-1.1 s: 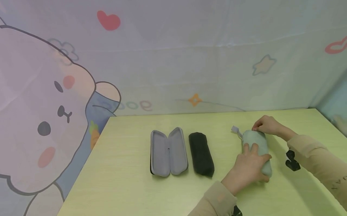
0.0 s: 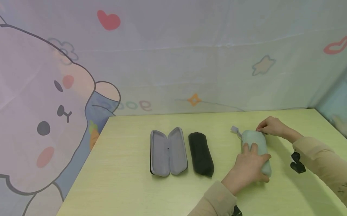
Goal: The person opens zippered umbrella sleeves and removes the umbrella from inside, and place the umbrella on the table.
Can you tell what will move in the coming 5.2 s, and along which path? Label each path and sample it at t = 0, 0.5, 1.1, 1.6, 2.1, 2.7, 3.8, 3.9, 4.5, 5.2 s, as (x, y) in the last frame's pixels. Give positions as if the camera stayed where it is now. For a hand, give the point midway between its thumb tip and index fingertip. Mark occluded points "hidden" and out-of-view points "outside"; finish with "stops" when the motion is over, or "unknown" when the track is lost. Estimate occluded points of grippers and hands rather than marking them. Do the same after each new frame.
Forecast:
left hand: (263, 165) (263, 165) (263, 164) (257, 158) stops
right hand: (250, 129) (254, 131) (255, 134) (257, 134) (258, 135) (259, 136) (260, 139) (260, 139) (260, 142) (261, 143)

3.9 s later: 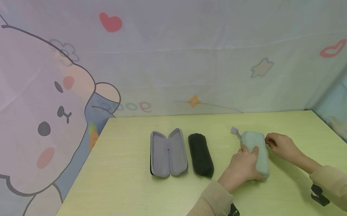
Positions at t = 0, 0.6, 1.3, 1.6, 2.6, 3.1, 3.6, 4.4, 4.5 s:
right hand: (259, 140) (259, 143) (260, 144) (261, 144) (261, 148) (261, 150) (262, 152) stops

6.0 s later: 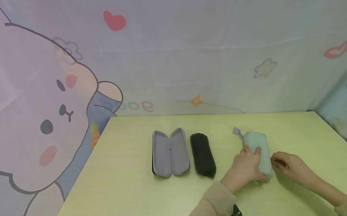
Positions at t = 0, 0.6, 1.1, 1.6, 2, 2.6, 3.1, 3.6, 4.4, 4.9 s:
right hand: (265, 160) (266, 162) (266, 163) (267, 166) (267, 168) (266, 171) (267, 174) (267, 175) stops

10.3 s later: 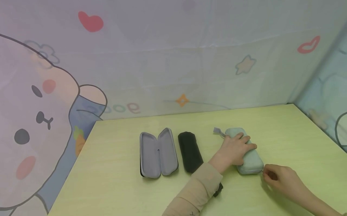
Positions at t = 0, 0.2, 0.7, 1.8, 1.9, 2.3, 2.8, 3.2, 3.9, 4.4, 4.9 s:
left hand: (244, 151) (244, 151) (244, 151) (246, 156) (246, 160) (246, 161) (249, 162) (249, 162) (252, 164) (247, 158) (240, 150)
right hand: (257, 173) (256, 173) (255, 173) (253, 173) (252, 173) (254, 174) (253, 174) (251, 174) (245, 175) (246, 177) (252, 177)

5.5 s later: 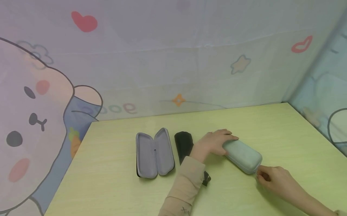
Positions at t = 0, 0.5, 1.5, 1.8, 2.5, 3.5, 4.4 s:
right hand: (251, 174) (253, 172) (251, 173) (249, 171) (247, 169) (244, 168) (239, 165)

